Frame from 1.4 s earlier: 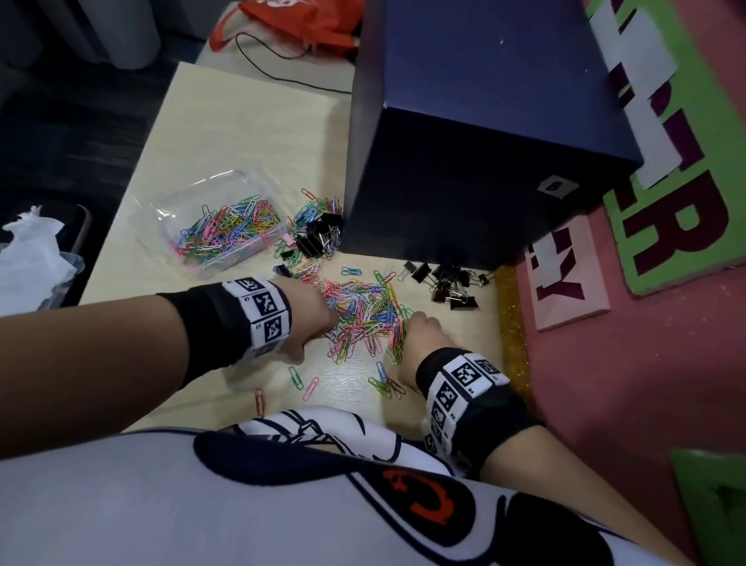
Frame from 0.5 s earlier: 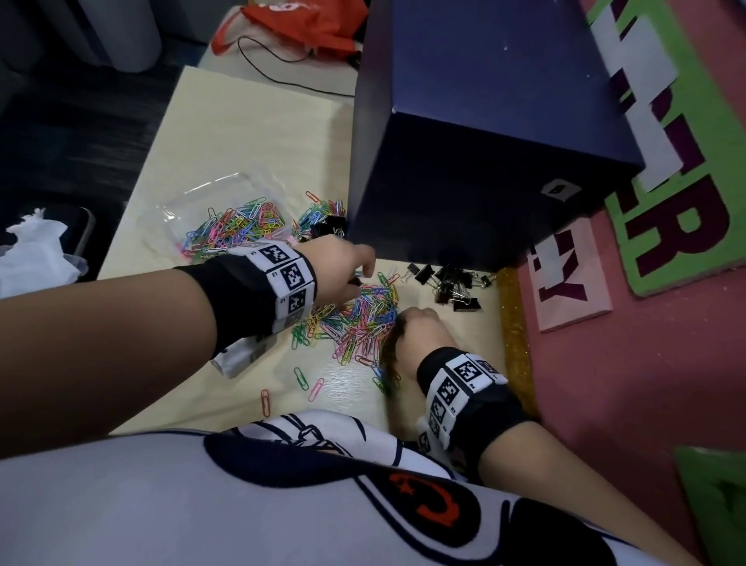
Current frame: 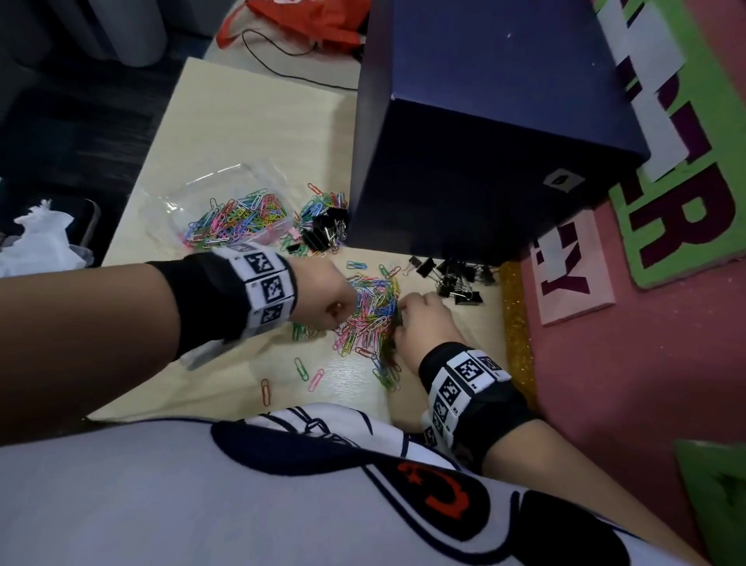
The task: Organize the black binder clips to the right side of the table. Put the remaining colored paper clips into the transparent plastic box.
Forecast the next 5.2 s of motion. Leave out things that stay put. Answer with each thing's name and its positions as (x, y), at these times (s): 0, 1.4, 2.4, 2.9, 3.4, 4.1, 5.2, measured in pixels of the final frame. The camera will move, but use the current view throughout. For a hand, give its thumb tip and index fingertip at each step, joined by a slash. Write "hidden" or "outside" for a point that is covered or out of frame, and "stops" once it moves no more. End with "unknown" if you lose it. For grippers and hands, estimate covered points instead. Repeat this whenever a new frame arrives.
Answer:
bunch of colored paper clips: (368, 317) (332, 321) (343, 331) (351, 332) (334, 330) (314, 316) (281, 323)
left hand: (337, 321)/(341, 321) (308, 307)/(308, 279) (328, 296)/(332, 267) (324, 297)/(327, 278) (310, 317)/(332, 296) (299, 252)/(295, 232) (206, 237)/(227, 227)
right hand: (406, 323)/(400, 302) (369, 287)/(365, 262) (379, 301)/(348, 290) (416, 317)/(405, 289) (340, 349)/(351, 298) (359, 296)/(360, 285) (279, 238)/(258, 220)

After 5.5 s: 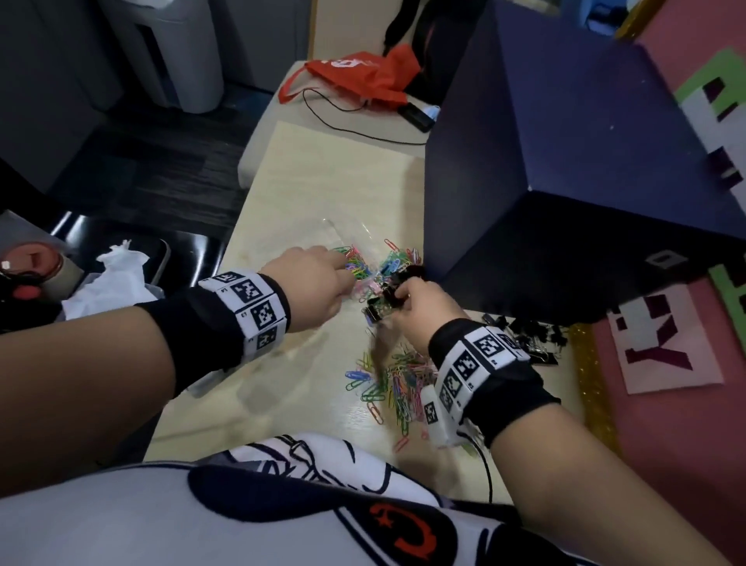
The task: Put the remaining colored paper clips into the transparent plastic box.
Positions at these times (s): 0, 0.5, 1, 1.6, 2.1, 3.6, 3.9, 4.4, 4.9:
bunch of colored paper clips: (396, 387) (425, 392) (414, 383) (411, 372) (405, 392) stops
small black binder clip: hidden hidden hidden hidden hidden hidden (374, 356) (428, 350) (498, 328)
left hand: (345, 293)/(348, 284) (365, 435)/(381, 365) (394, 371)/(398, 356) (380, 314)/(387, 311) (302, 273)/(317, 266) (359, 344)/(378, 324) (366, 354)/(372, 340) (425, 351)/(427, 335) (401, 338)/(414, 305)
right hand: (395, 310)/(396, 293) (465, 451)/(484, 397) (407, 406)/(417, 342) (430, 348)/(429, 329) (356, 281)/(356, 263) (455, 379)/(429, 352) (451, 365)/(426, 330) (428, 358)/(422, 338) (489, 336)/(500, 320)

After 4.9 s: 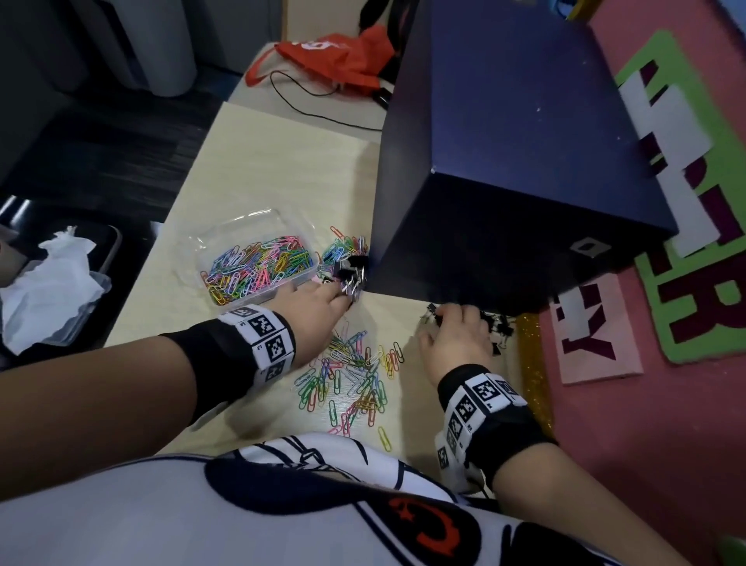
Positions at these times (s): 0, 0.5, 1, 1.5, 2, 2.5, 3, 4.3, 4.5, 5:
bunch of black binder clips: (351, 272) (339, 284) (355, 318) (466, 320) hidden hidden hidden hidden hidden hidden
black binder clip: hidden hidden (350, 268) (350, 268) (346, 269) (341, 304) (393, 302) hidden hidden hidden
small black binder clip: hidden hidden hidden hidden (295, 309) (291, 324) (332, 307) hidden hidden hidden
left hand: (334, 326)/(351, 293) (312, 329)/(320, 315) (320, 323)/(331, 297) (357, 305)/(371, 296) (293, 341)/(296, 326) (302, 327)/(294, 316) (349, 307)/(334, 298) (285, 312)/(297, 304) (280, 314)/(283, 311) (258, 313)/(270, 312)
right hand: (426, 324)/(440, 309) (351, 314)/(319, 284) (343, 325)/(351, 299) (453, 317)/(481, 311) (350, 299)/(341, 281) (353, 306)/(347, 287) (391, 309)/(399, 303) (333, 293)/(324, 271) (327, 295)/(321, 280) (327, 290)/(323, 284)

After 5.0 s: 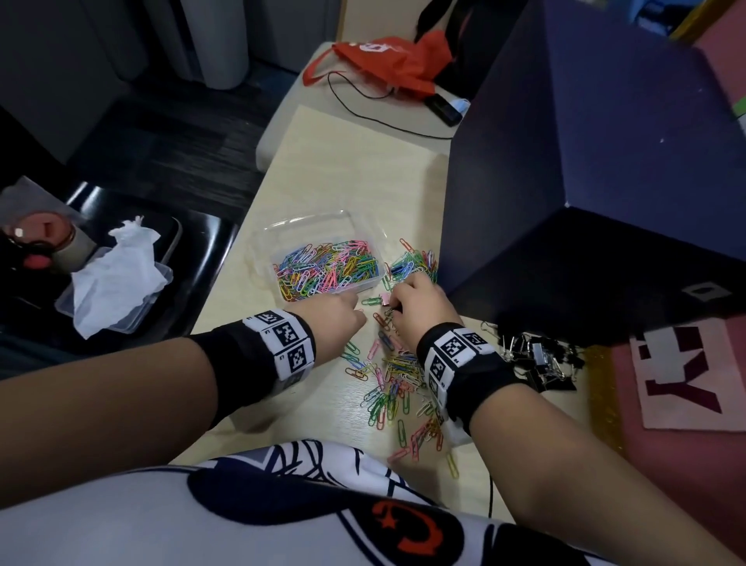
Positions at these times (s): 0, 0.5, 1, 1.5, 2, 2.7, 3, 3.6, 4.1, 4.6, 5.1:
small black binder clip: (395, 308) (426, 320) (535, 355) hidden hidden hidden hidden hidden hidden hidden hidden
small black binder clip: hidden hidden hidden hidden hidden (396, 304) (382, 303) (451, 333) (513, 359) hidden hidden
left hand: (332, 325)/(341, 323) (335, 330)/(343, 331) (468, 332)/(482, 315) (368, 317)/(380, 313) (350, 321)/(359, 319) (361, 320)/(368, 317) (353, 314)/(362, 314) (346, 328)/(364, 325) (478, 357)/(498, 343) (418, 366)/(428, 343) (302, 293)/(322, 274)
right hand: (399, 305)/(393, 299) (417, 327)/(415, 320) (532, 356)/(532, 345) (479, 361)/(468, 352) (409, 299)/(397, 283) (397, 310)/(402, 297) (397, 308)/(402, 303) (395, 315)/(388, 302) (528, 364)/(526, 351) (455, 340)/(441, 337) (398, 268)/(406, 243)

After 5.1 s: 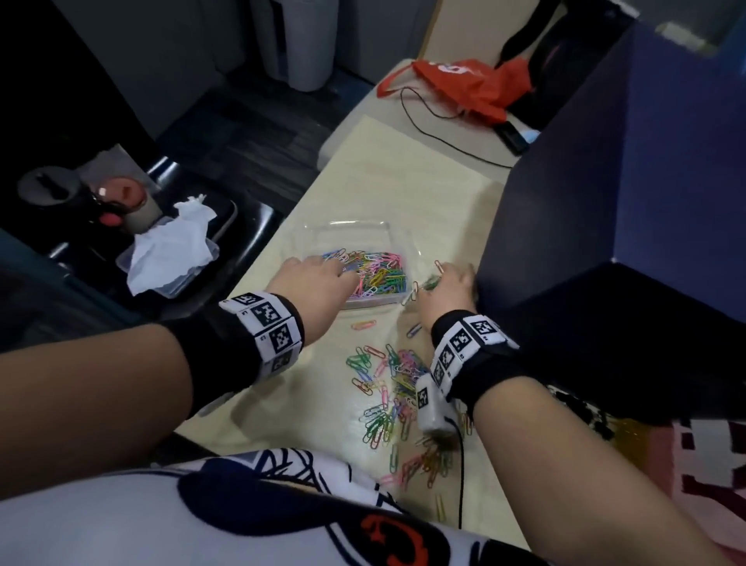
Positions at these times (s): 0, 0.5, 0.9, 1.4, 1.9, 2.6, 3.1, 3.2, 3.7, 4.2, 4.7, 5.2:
transparent plastic box: (357, 263) (360, 246) (374, 248) (372, 264) (371, 268) (371, 268) (370, 265) (373, 265) (378, 303) stops
bunch of colored paper clips: (395, 397) (390, 392) (388, 389) (382, 396) (400, 388) (408, 406) (394, 401) (392, 401) (378, 401) (384, 408) (384, 403) (371, 401)
left hand: (325, 294)/(349, 280) (329, 275)/(347, 272) (345, 272)/(360, 272) (346, 291)/(366, 284) (361, 360)/(373, 352) (381, 356)/(412, 343) (368, 325)/(402, 299) (354, 320)/(389, 284) (349, 354)/(388, 330) (358, 398)/(380, 372) (368, 363)/(372, 359) (366, 316)/(382, 280)
right hand: (427, 289)/(441, 265) (395, 320)/(405, 290) (393, 330)/(395, 318) (383, 364)/(385, 348) (444, 412)/(438, 373) (451, 512)/(463, 526) (456, 442)/(471, 415) (452, 437)/(453, 405) (415, 407)/(406, 351) (378, 431)/(411, 382) (423, 389)/(431, 375) (411, 324)/(439, 300)

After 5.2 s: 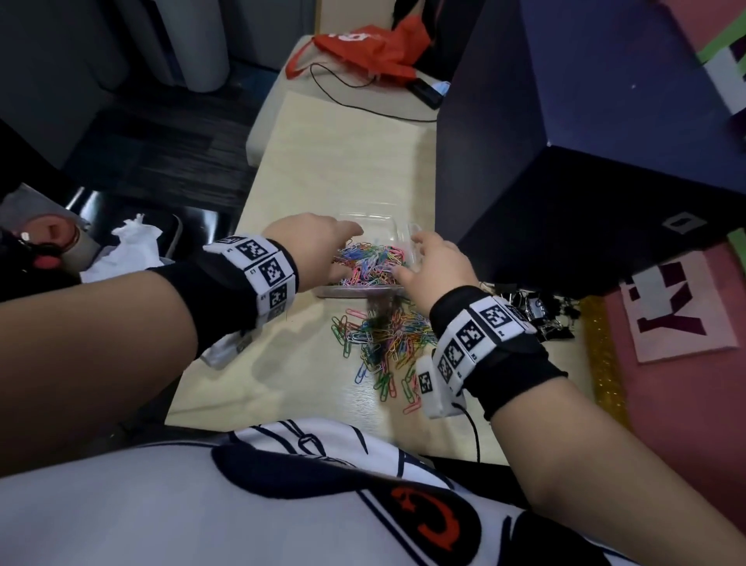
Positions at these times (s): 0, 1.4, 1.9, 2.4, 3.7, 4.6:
bunch of colored paper clips: (385, 341) (385, 341) (377, 341) (372, 341) (394, 361) (380, 337)
left hand: (355, 268)/(358, 234) (353, 257)/(349, 240) (348, 353)/(365, 301) (335, 317)/(335, 319) (361, 362)/(386, 324) (341, 329)/(355, 320)
right hand: (397, 263)/(414, 237) (386, 256)/(386, 233) (388, 337)/(399, 297) (397, 332)/(389, 321) (427, 365)/(420, 335) (384, 356)/(385, 323)

